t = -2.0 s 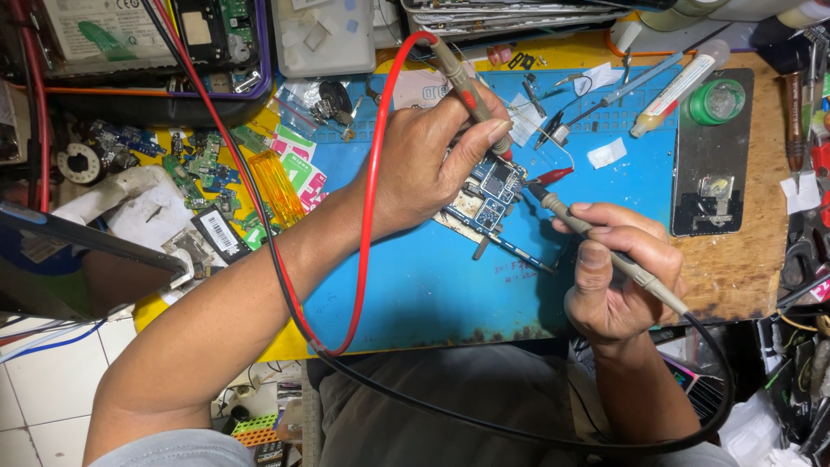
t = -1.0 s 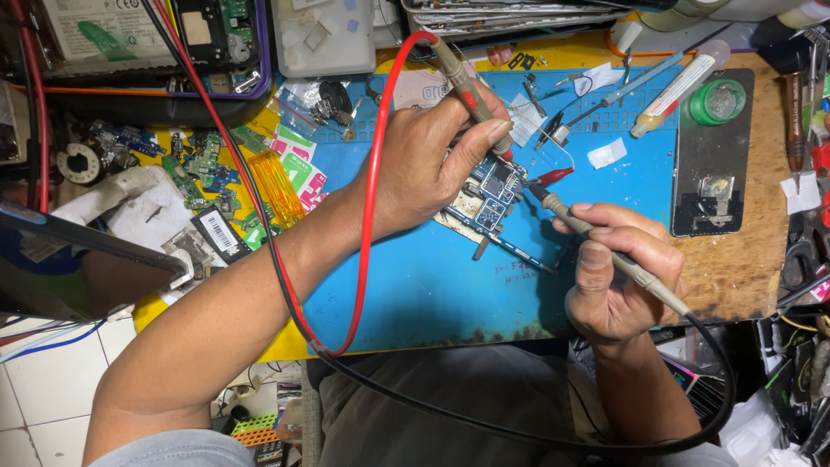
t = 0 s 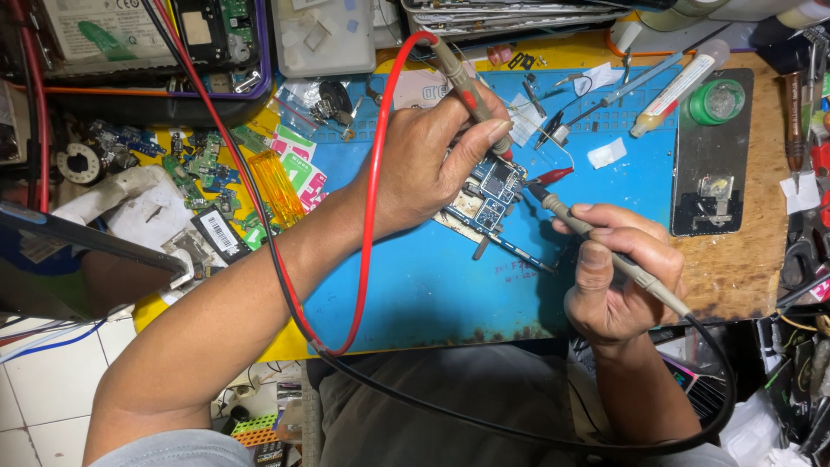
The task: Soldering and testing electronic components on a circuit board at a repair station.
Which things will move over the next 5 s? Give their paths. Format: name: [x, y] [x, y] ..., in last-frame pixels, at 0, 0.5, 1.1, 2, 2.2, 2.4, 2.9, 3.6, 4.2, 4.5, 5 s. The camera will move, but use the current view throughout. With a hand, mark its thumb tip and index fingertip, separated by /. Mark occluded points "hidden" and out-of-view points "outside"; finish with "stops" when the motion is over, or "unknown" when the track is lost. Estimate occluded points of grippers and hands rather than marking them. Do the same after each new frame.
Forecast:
multimeter probe with red lead: [468, 95] [469, 95] [469, 94] [468, 95] [467, 94] [469, 95] [467, 103] [448, 135] [409, 171] [431, 195] [445, 193]
multimeter probe with black lead: [606, 248] [607, 248] [606, 248] [606, 248] [606, 248] [604, 248] [633, 272] [606, 251] [611, 237] stops
left hand: [499, 128]/[501, 131] [498, 127]/[501, 130] [499, 125]/[502, 128] [499, 126]/[502, 129] [498, 125]/[503, 128] [500, 126]/[500, 128] [508, 129]/[515, 122] [490, 135]/[499, 118] [449, 140]/[442, 138] [460, 168]/[453, 154] [439, 173]/[448, 152]
right hand: [599, 244]/[611, 237] [599, 241]/[611, 234] [598, 241]/[610, 234] [597, 242]/[609, 235] [598, 241]/[611, 234] [597, 240]/[608, 235] [615, 276]/[624, 271] [643, 280]/[622, 262] outside outside outside

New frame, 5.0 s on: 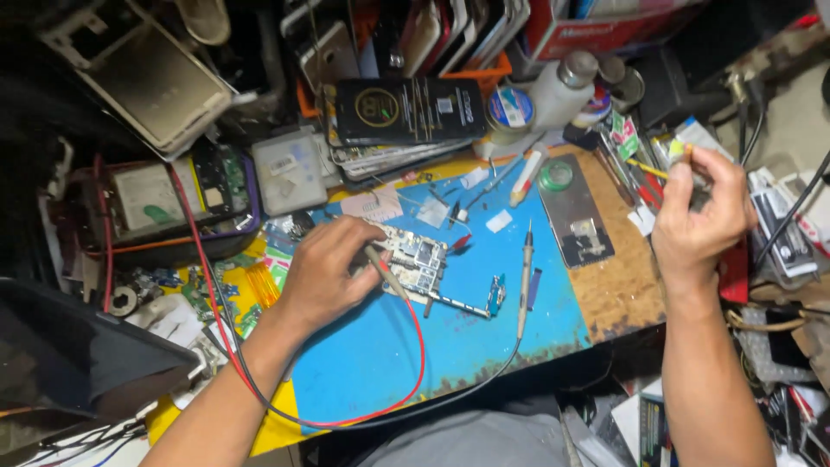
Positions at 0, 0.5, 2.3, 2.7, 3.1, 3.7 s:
multimeter probe with red lead: [385, 271] [380, 273] [386, 283] [386, 281] [390, 289] [392, 289]
pink and yellow toothbrush: [687, 166] [642, 181] [602, 134] [475, 255] [454, 263] [451, 263]
left hand: [378, 259]/[380, 243] [379, 256]/[382, 241] [407, 287]/[389, 246] [400, 285]/[381, 253] [409, 293]/[382, 259] [403, 290]/[381, 261]
right hand: [687, 162]/[693, 152] [634, 170]/[629, 146] [578, 146]/[547, 124] [490, 275]/[467, 248] [477, 275]/[444, 251] [478, 276]/[441, 253]

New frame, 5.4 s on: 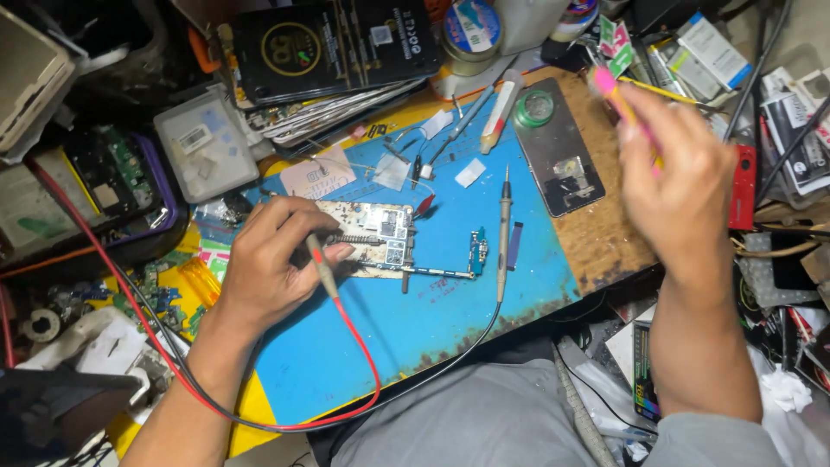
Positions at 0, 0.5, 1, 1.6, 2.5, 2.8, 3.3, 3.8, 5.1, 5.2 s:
multimeter probe with red lead: [322, 266] [331, 264] [316, 263] [317, 259] [315, 258] [299, 257] [282, 248] [325, 216] [333, 210] [334, 210]
multimeter probe with black lead: [504, 239] [504, 239] [504, 239] [504, 239] [504, 239] [504, 239] [504, 239] [476, 244] [388, 272] [381, 271]
pink and yellow toothbrush: [633, 119] [633, 75] [634, 22] [427, 231] [426, 227] [428, 232] [651, 176] [643, 191] stops
left hand: [348, 248]/[333, 231] [341, 235]/[335, 228] [332, 233]/[337, 211] [330, 233]/[335, 225] [332, 235]/[334, 223] [323, 232]/[326, 205] [319, 219]/[332, 192] [360, 212]/[372, 201] [365, 205]/[382, 193] [365, 205]/[381, 194]

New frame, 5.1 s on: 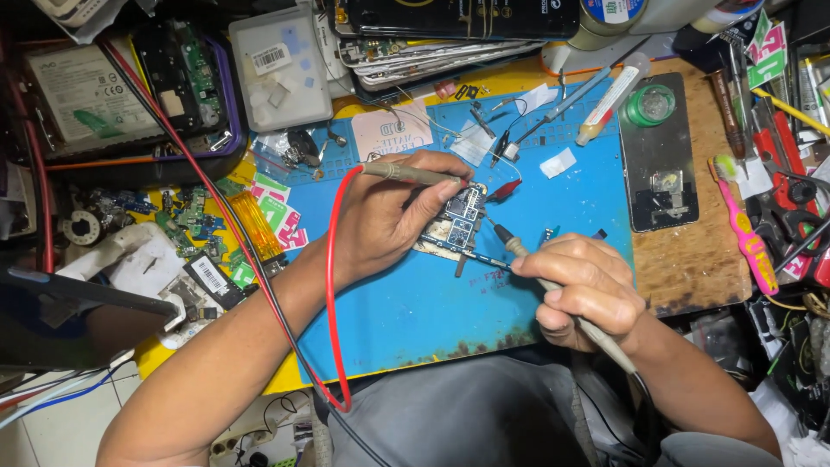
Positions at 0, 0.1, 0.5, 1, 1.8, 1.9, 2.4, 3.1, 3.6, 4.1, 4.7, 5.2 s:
multimeter probe with black lead: [562, 293] [560, 293] [552, 275] [545, 263] stops
right hand: [546, 328]/[548, 304] [546, 322]/[547, 300] [540, 296]/[549, 280] [529, 280]/[542, 269] [524, 269]/[538, 262] [524, 269]/[538, 262] [523, 268]/[537, 265] [522, 268]/[535, 270] [522, 267]/[536, 268] [524, 267]/[538, 273] stops

